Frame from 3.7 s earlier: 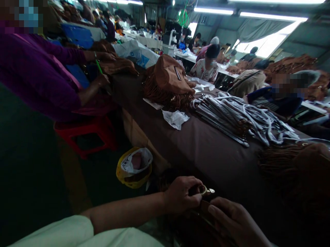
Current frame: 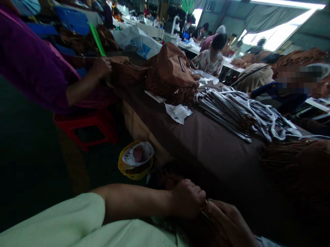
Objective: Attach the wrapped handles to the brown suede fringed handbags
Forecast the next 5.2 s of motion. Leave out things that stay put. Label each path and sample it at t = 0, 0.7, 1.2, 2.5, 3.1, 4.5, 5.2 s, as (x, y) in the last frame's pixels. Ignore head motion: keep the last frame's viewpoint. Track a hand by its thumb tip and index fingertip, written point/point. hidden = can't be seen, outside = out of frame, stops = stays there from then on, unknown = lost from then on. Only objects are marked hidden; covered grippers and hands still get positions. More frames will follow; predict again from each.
brown suede fringed handbag: (193, 228) (200, 239) (202, 243) (207, 246) outside outside outside
white-wrapped brown handle: (266, 242) (261, 222) outside outside (216, 231) (227, 213) (248, 213)
left hand: (202, 207)/(200, 200) (203, 216)/(201, 207) (206, 221)/(203, 211) (204, 238)/(198, 218) (205, 239)/(199, 218) (208, 220)/(202, 204) outside/(272, 230)
right hand: (206, 203)/(211, 219) (215, 210)/(221, 226) (221, 209)/(228, 230) unknown

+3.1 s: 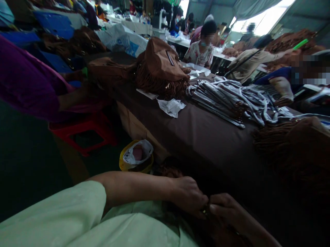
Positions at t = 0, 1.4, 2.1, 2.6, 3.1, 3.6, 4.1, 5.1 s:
brown suede fringed handbag: (209, 232) (219, 225) outside (225, 234) (240, 242) (235, 238) (232, 235) (215, 233)
white-wrapped brown handle: (214, 213) (223, 195) (241, 192) (256, 190) (296, 212) (282, 206) (249, 188) (187, 168)
left hand: (204, 221)/(198, 204) (205, 203)/(200, 190) (268, 220)/(261, 202) (228, 170)/(219, 165) (307, 211)/(270, 187) (293, 212)/(263, 196) (256, 184)/(254, 177) (277, 238)/(254, 219)
right hand: (207, 208)/(212, 219) (228, 201)/(236, 209) (256, 192)/(239, 171) (300, 233)/(277, 229) outside/(302, 219) (316, 232)/(286, 212) (317, 231)/(288, 221) (265, 241)/(260, 227)

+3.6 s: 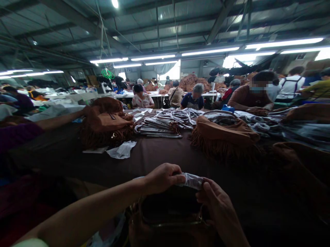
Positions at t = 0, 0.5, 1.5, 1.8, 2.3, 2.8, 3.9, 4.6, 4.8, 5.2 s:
brown suede fringed handbag: (170, 230) (171, 230) (170, 245) (173, 245) (173, 244) (170, 242) (166, 244) stops
white-wrapped brown handle: (188, 180) (173, 182) (131, 199) (132, 201) (132, 200) (132, 197) (138, 190) (127, 199) (127, 199) (129, 195)
left hand: (187, 179)/(182, 181) (169, 177)/(171, 172) (202, 204)/(194, 203) (202, 208)/(194, 203) (199, 205)/(191, 200) (198, 203)/(191, 199) (186, 210)/(188, 209) (188, 211)/(186, 210) (186, 211)/(186, 210) (185, 208)/(184, 206)
right hand: (200, 183)/(197, 182) (208, 182)/(205, 187) (203, 215)/(200, 207) (200, 213)/(199, 202) (199, 208)/(194, 199) (197, 206)/(193, 203) (192, 208)/(189, 201) (191, 210)/(190, 201) (190, 210)/(189, 201) (189, 213)/(187, 203)

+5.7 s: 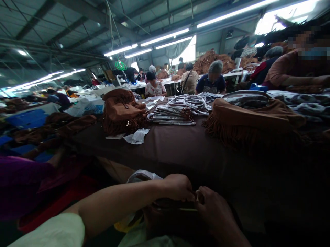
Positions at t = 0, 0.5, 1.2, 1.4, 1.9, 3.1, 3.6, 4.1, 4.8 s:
brown suede fringed handbag: (176, 221) (176, 223) (175, 225) (175, 227) (176, 228) (175, 225) (181, 229) (174, 222) (176, 223)
white-wrapped brown handle: (143, 175) (147, 174) (148, 176) (147, 179) (149, 179) (147, 179) (156, 180) (155, 171) (154, 173)
left hand: (194, 200)/(189, 200) (202, 200)/(196, 199) (205, 200)/(198, 200) (204, 198)/(198, 198) (208, 201)/(201, 200) (201, 193)/(194, 194) (199, 200)/(197, 203) (202, 197)/(200, 198) (209, 196)/(202, 197)
right hand: (200, 197)/(199, 201) (199, 201)/(199, 206) (198, 204)/(199, 209) (199, 203)/(199, 208) (198, 203)/(198, 206) (198, 194)/(200, 202) (203, 196)/(199, 201) (197, 201)/(196, 202) (199, 199)/(196, 203)

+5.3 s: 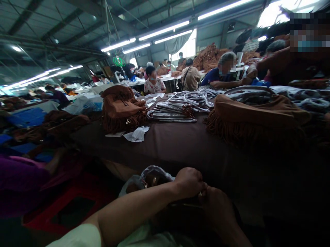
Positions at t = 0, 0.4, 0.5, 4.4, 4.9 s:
brown suede fringed handbag: (183, 220) (181, 219) (181, 219) hidden (230, 115)
brown suede fringed handbag: (117, 91) (117, 91) (117, 91) (108, 68) (170, 140)
left hand: (204, 185)/(198, 186) (206, 181)/(200, 185) (207, 183)/(199, 185) (96, 64)/(95, 69) (176, 163)/(180, 155)
right hand: (205, 191)/(203, 198) (200, 190)/(200, 194) (198, 189)/(200, 192) unknown

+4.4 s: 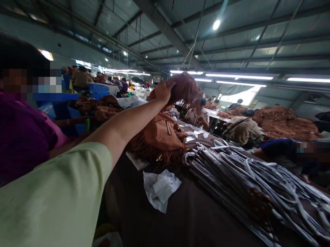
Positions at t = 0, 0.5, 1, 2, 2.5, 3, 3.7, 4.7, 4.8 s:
brown suede fringed handbag: (181, 91) outside outside hidden hidden hidden hidden hidden hidden

